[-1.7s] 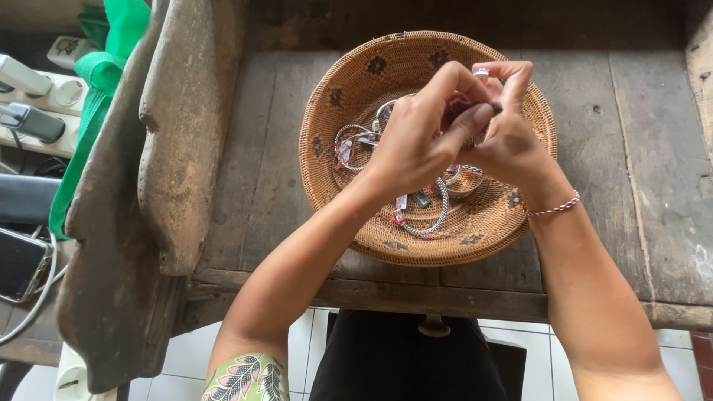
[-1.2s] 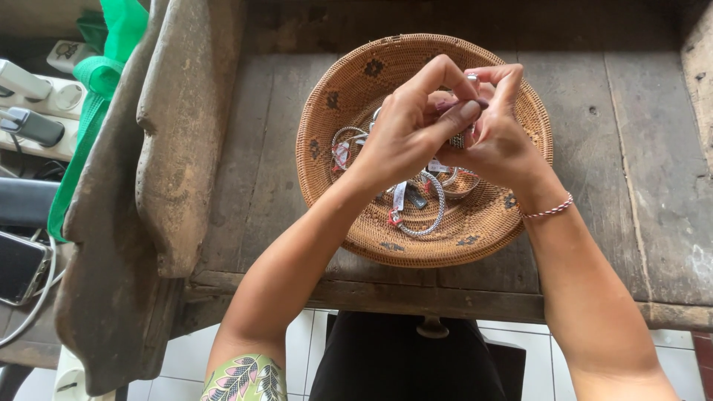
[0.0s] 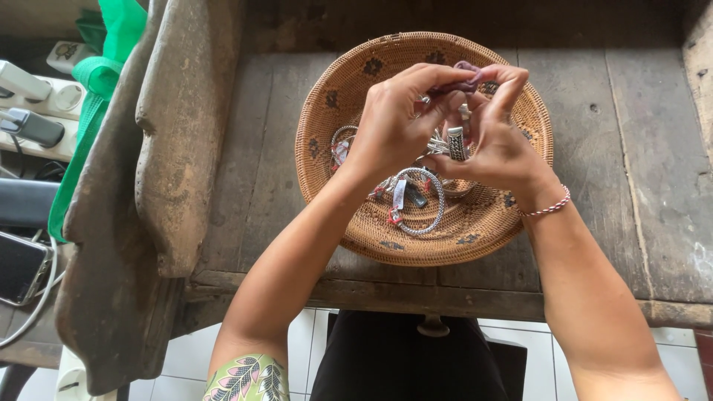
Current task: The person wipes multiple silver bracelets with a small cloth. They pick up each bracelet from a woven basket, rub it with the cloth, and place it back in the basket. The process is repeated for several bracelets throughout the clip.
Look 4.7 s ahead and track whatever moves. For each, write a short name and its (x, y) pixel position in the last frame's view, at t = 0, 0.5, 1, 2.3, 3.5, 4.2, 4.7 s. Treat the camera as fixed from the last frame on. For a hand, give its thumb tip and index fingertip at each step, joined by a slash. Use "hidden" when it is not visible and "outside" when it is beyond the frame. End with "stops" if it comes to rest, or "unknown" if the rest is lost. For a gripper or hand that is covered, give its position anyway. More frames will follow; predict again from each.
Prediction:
small dark purple cloth: (455, 82) (456, 88) (449, 95) hidden (454, 68) (440, 94) (427, 90)
left hand: (458, 99)/(473, 74) (457, 108)/(471, 84) (459, 104)/(460, 92) (403, 126)/(390, 119) (450, 86)/(464, 74) (457, 101)/(454, 74) (454, 76)/(440, 101)
right hand: (422, 157)/(473, 93) (431, 163)/(466, 76) (432, 165)/(461, 65) (436, 125)/(488, 49) (433, 118)/(456, 56) (429, 120)/(469, 34) (429, 131)/(448, 55)

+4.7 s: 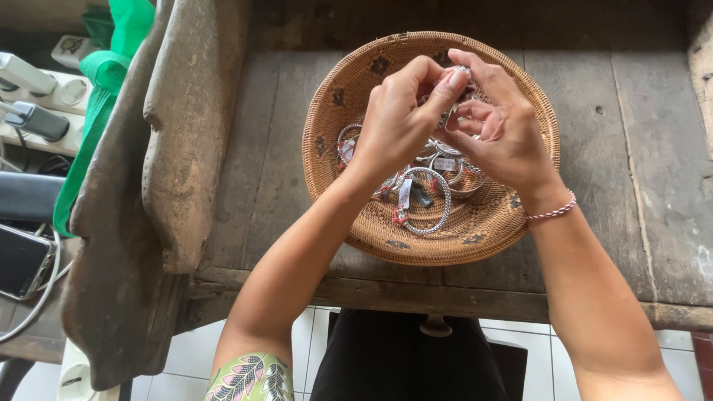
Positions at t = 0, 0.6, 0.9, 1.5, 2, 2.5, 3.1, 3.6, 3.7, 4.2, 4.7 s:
small dark purple cloth: (435, 89) hidden hidden hidden hidden (455, 109) (459, 82) (432, 111) (434, 112) (465, 93) (442, 110)
engraved silver cuff bracelet: (457, 95) (469, 97) (465, 107) (464, 109) (458, 102) (486, 103) (483, 76) (456, 98) (456, 97) (464, 113) (460, 108)
left hand: (463, 76)/(447, 100) (473, 92)/(455, 103) (466, 82)/(450, 89) (466, 72)/(454, 104) (456, 70)/(447, 95) (487, 108)/(475, 120) (467, 74)/(471, 70) (442, 122)/(438, 121) (448, 122)/(437, 117) (468, 83)/(459, 91) (443, 121)/(439, 114)
right hand: (436, 130)/(456, 54) (443, 114)/(457, 62) (436, 140)/(451, 82) (432, 132)/(465, 52) (424, 132)/(456, 51) (486, 72)/(465, 83) (515, 60)/(495, 35) (448, 125)/(452, 74) (450, 123)/(458, 73) (477, 95)/(472, 97) (459, 126)/(467, 80)

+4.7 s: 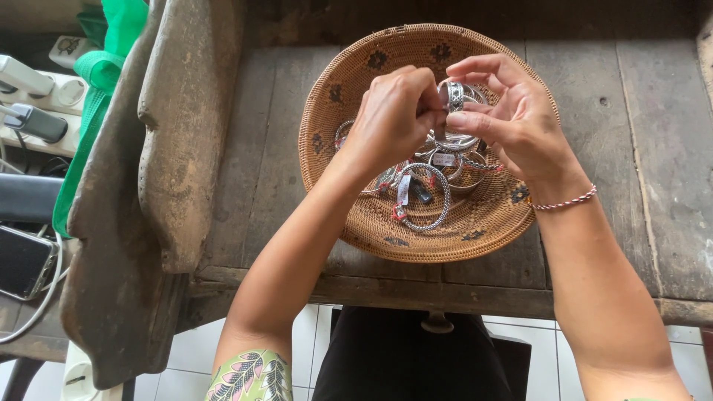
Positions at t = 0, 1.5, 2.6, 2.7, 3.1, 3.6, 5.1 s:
small dark purple cloth: (436, 105) (434, 111) (460, 74) (465, 74) (458, 79) (438, 116) (443, 73)
engraved silver cuff bracelet: (452, 102) (457, 112) (465, 102) (469, 102) (453, 104) (440, 109) (447, 98)
left hand: (437, 116)/(432, 109) (447, 136)/(441, 135) (442, 72)/(436, 87) (449, 69)/(442, 87) (457, 88)/(433, 89) (444, 131)/(428, 133) (430, 74)/(422, 85)
right hand: (451, 121)/(459, 74) (458, 144)/(459, 87) (475, 95)/(457, 76) (484, 91)/(449, 83) (459, 121)/(454, 76) (438, 153)/(435, 91) (451, 126)/(455, 67)

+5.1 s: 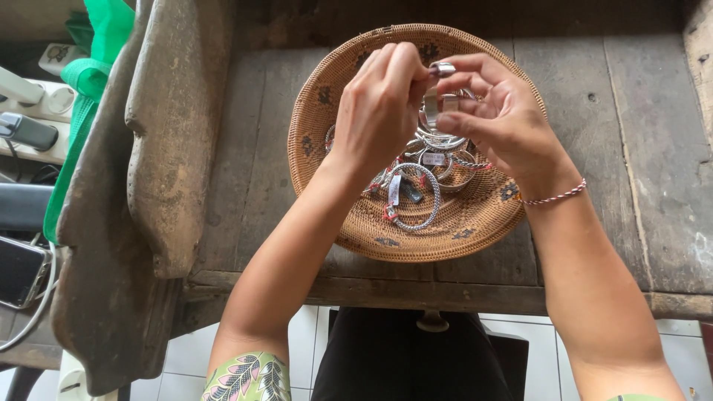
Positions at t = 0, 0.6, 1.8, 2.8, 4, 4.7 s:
small dark purple cloth: (433, 72) (410, 103) (414, 101) (440, 79) (431, 106) (444, 87)
engraved silver cuff bracelet: (439, 97) (431, 97) (434, 98) (444, 103) (438, 92) (460, 71)
left hand: (420, 74)/(413, 85) (433, 112)/(411, 118) (422, 100)/(407, 103) (433, 80)/(419, 88) (430, 117)/(412, 114) (450, 97)/(457, 58)
right hand: (443, 125)/(446, 66) (427, 146)/(435, 74) (430, 146)/(439, 77) (446, 108)/(443, 81) (429, 142)/(436, 73) (439, 108)/(467, 48)

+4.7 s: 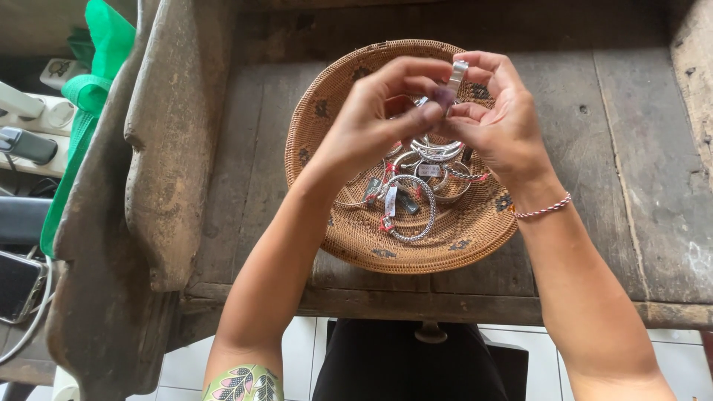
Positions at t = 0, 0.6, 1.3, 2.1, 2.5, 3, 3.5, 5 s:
small dark purple cloth: (438, 100) (430, 108) (418, 103) (420, 103) (420, 115) (423, 110) (417, 111) (422, 117)
engraved silver cuff bracelet: (453, 85) (458, 93) (437, 114) (443, 112) (450, 103) (446, 111) hidden (450, 90)
left hand: (444, 110)/(450, 73) (437, 106)/(443, 100) (435, 103)/(431, 98) (441, 96)/(430, 119) (440, 102)/(435, 113) (442, 108)/(440, 123) (441, 109)/(436, 128) (436, 107)/(435, 112)
right hand: (433, 119)/(459, 63) (427, 132)/(458, 60) (440, 102)/(433, 89) (439, 101)/(434, 74) (446, 96)/(438, 77) (436, 99)/(435, 73) (435, 107)/(418, 91) (450, 87)/(439, 70)

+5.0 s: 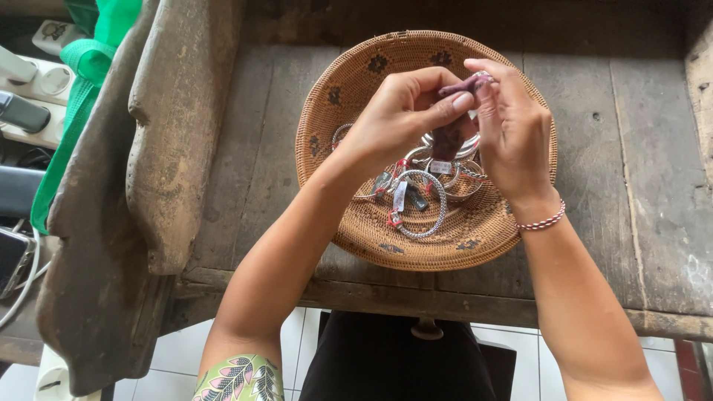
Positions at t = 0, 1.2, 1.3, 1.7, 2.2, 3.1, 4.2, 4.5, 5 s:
small dark purple cloth: (452, 114) (460, 100) (454, 98) (451, 90) (438, 94) (459, 107) (465, 113) (468, 113) (466, 106)
engraved silver cuff bracelet: (481, 87) (480, 93) (476, 91) (474, 106) (487, 98) stops
left hand: (470, 103)/(466, 109) (474, 103)/(474, 108) (472, 98)/(464, 106) (463, 76)/(456, 99) (451, 88)/(464, 49) (489, 117)/(451, 119) (492, 120)/(466, 126) (491, 124)/(472, 126) (489, 117)/(464, 124)
right hand: (483, 84)/(471, 65) (471, 90)/(462, 105) (466, 93)/(466, 117) (465, 92)/(460, 81) (474, 92)/(488, 57) (473, 94)/(462, 103) (483, 121)/(462, 102) (470, 103)/(465, 97) (472, 109)/(462, 94)

